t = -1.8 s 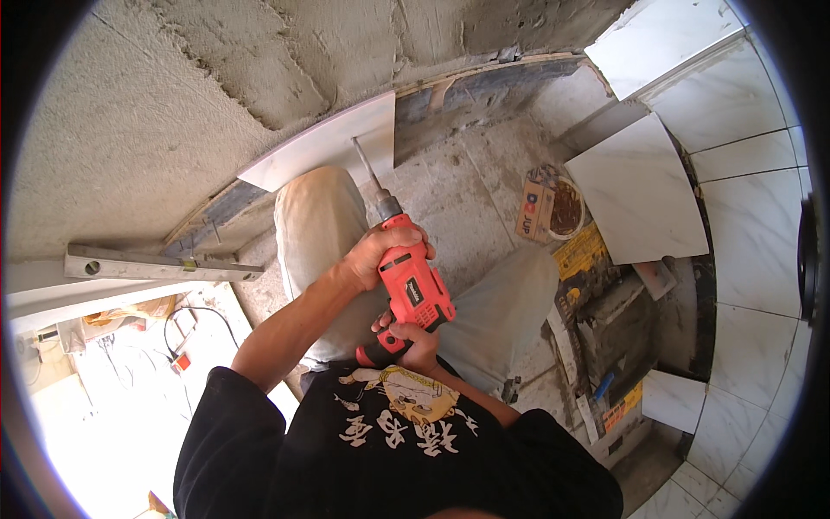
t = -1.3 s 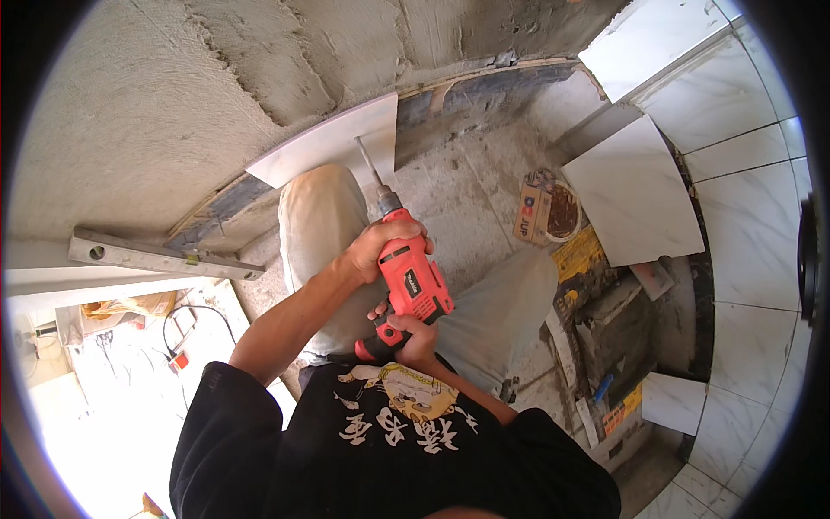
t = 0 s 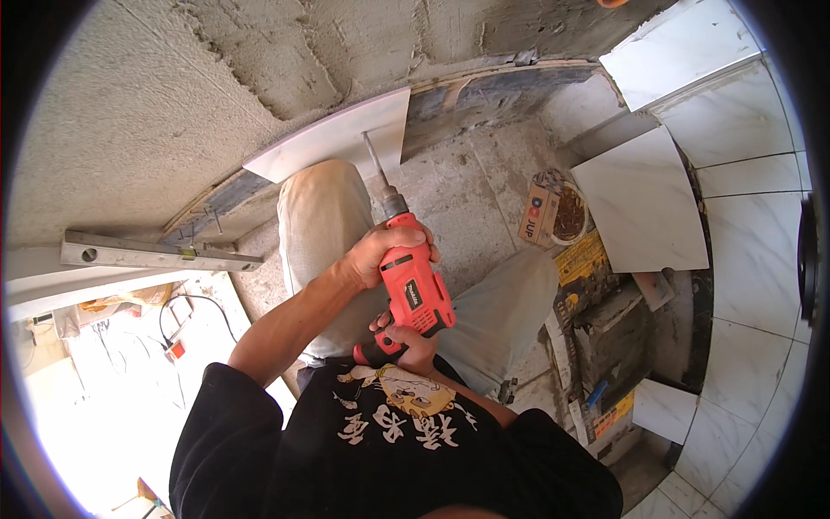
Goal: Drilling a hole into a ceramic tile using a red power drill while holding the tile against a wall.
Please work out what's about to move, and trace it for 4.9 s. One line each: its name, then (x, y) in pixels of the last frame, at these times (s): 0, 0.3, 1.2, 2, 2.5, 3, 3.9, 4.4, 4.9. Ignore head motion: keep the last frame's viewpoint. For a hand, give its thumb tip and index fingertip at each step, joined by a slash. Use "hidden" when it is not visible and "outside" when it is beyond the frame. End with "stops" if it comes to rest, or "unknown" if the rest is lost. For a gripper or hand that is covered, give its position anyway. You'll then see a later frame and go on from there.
left hand: (418, 234)/(430, 238) (424, 233)/(429, 236) (394, 234)/(416, 239) (403, 228)/(422, 235) (415, 230)/(429, 236) (424, 229)/(429, 236) (393, 233)/(416, 237) (419, 230)/(430, 238) (429, 231)/(430, 236)
right hand: (396, 330)/(393, 305) (402, 325)/(395, 295) (370, 327)/(375, 319) (377, 323)/(382, 306) (391, 323)/(395, 305) (400, 322)/(398, 294) (368, 327)/(376, 318) (395, 324)/(397, 296) (405, 321)/(395, 291)

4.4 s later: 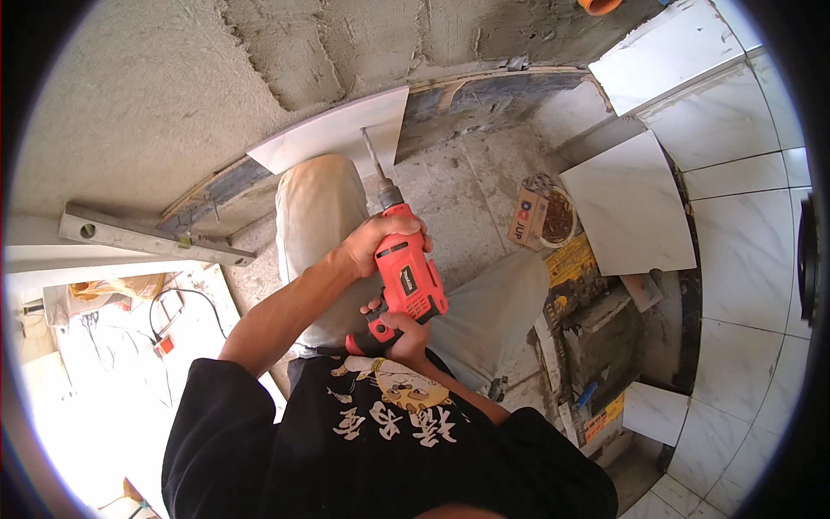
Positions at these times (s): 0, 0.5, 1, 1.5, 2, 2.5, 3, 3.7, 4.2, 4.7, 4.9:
left hand: (413, 223)/(423, 232) (422, 225)/(422, 231) (417, 228)/(419, 233) (415, 225)/(418, 232) (411, 225)/(417, 230) (403, 208)/(420, 228) (402, 228)/(413, 230) (396, 235)/(411, 235) (410, 235)/(419, 235) (415, 230)/(419, 231) (414, 229)/(420, 231)
right hand: (387, 316)/(389, 288) (397, 314)/(387, 285) (389, 318)/(381, 296) (386, 317)/(379, 291) (384, 318)/(381, 289) (375, 320)/(375, 292) (366, 322)/(370, 298) (366, 329)/(367, 315) (377, 326)/(376, 312) (383, 319)/(381, 291) (385, 322)/(382, 295)

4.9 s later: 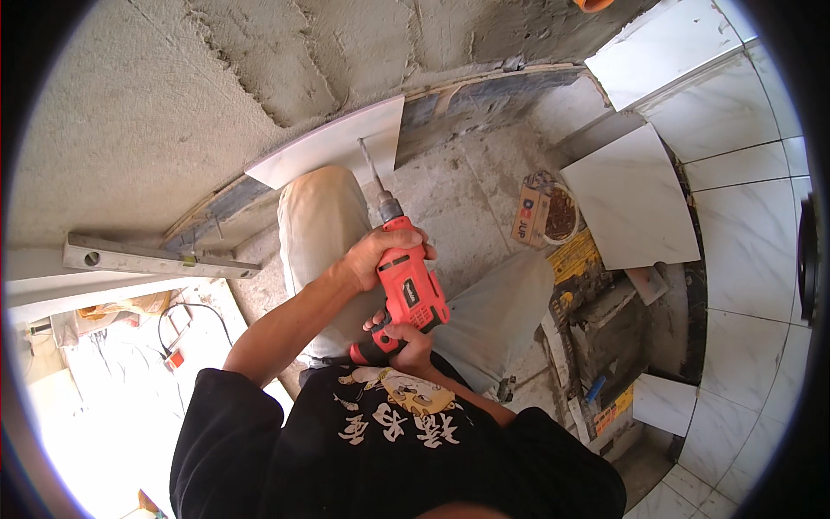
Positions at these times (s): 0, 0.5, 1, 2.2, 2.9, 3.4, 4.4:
red power drill: (407, 282) (413, 281) (400, 283) (409, 279) (403, 281) (403, 277) (445, 288)
left hand: (417, 237)/(423, 238) (424, 236)/(426, 238) (403, 240)/(418, 237) (419, 239)/(421, 237) (411, 240)/(417, 238) (415, 235)/(417, 238) (312, 135)/(307, 111)
right hand: (392, 330)/(388, 303) (404, 327)/(396, 310) (374, 328)/(378, 320) (398, 327)/(388, 301) (386, 328)/(381, 307) (385, 324)/(376, 289) (428, 339)/(417, 296)

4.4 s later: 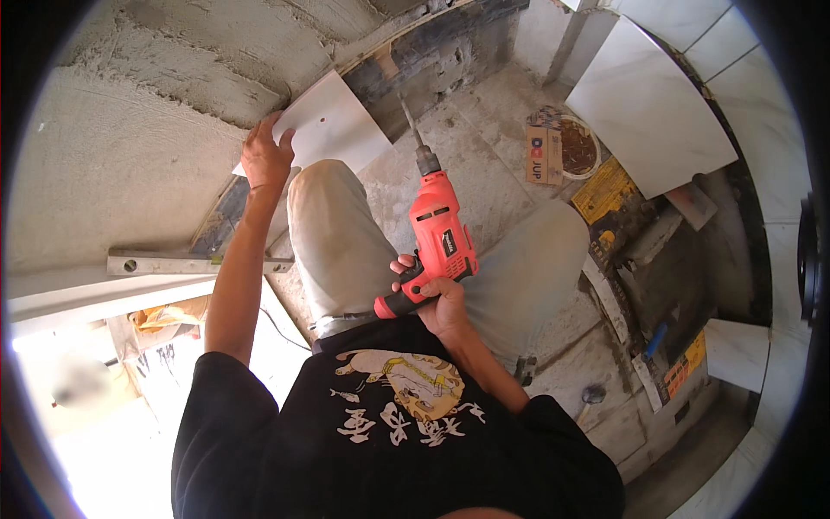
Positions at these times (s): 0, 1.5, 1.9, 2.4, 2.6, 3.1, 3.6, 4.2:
red power drill: (438, 236) (446, 250) (413, 268) (451, 244) (477, 253) (491, 266) (476, 263) (454, 251)
white ceramic tile with brown back: (322, 130) (324, 138) (326, 133) (330, 142) (341, 160) (355, 194) (355, 196) (320, 141)
left hand: (289, 130)/(278, 112) (298, 131)/(291, 115) (297, 134)/(293, 117) (309, 146)/(308, 136) (325, 175)/(325, 167) (361, 230)/(359, 216) (365, 233)/(363, 219) (298, 132)/(295, 118)
right hand: (427, 291)/(413, 251) (415, 304)/(420, 256) (377, 325)/(387, 277) (440, 307)/(435, 257) (468, 319)/(460, 266) (481, 326)/(475, 278) (470, 323)/(461, 277) (453, 310)/(438, 262)

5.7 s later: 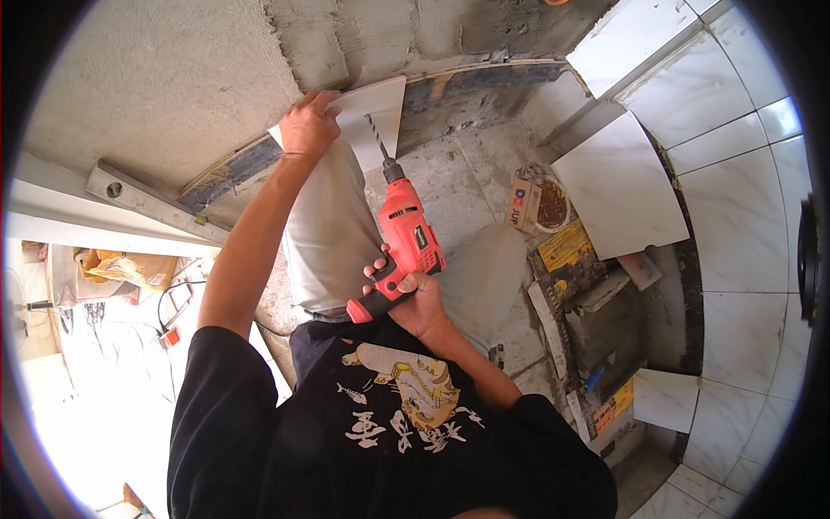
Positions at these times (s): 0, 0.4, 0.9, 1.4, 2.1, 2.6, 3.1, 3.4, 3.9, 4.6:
left hand: (333, 109)/(335, 95) (332, 109)/(335, 99) (402, 180)/(396, 188) (423, 202)/(421, 204) (407, 195)/(417, 201) (408, 190)/(417, 196) (408, 197)/(417, 200) stops
right hand: (404, 288)/(385, 249) (404, 283)/(387, 246) (399, 283)/(380, 248) (401, 287)/(385, 254) (381, 288)/(379, 261) (380, 286)/(379, 262) (379, 291)/(374, 267) (385, 290)/(380, 269) (378, 287)/(377, 269) (375, 294)/(374, 279)

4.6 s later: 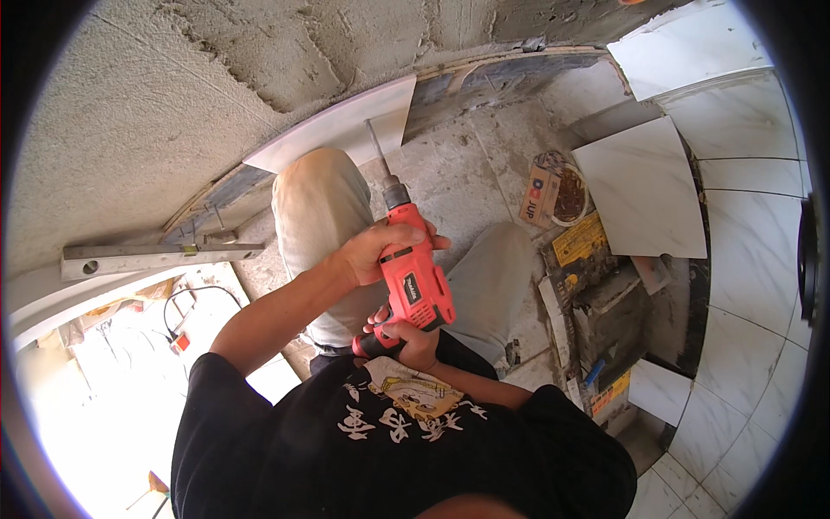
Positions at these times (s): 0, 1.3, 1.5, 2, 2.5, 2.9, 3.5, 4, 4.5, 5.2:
right hand: (386, 329)/(384, 312) (390, 317)/(387, 309) (398, 319)/(390, 302) (395, 319)/(390, 299) (390, 319)/(387, 312) (396, 320)/(387, 305) (396, 317)/(382, 287) (410, 316)/(391, 281) stops

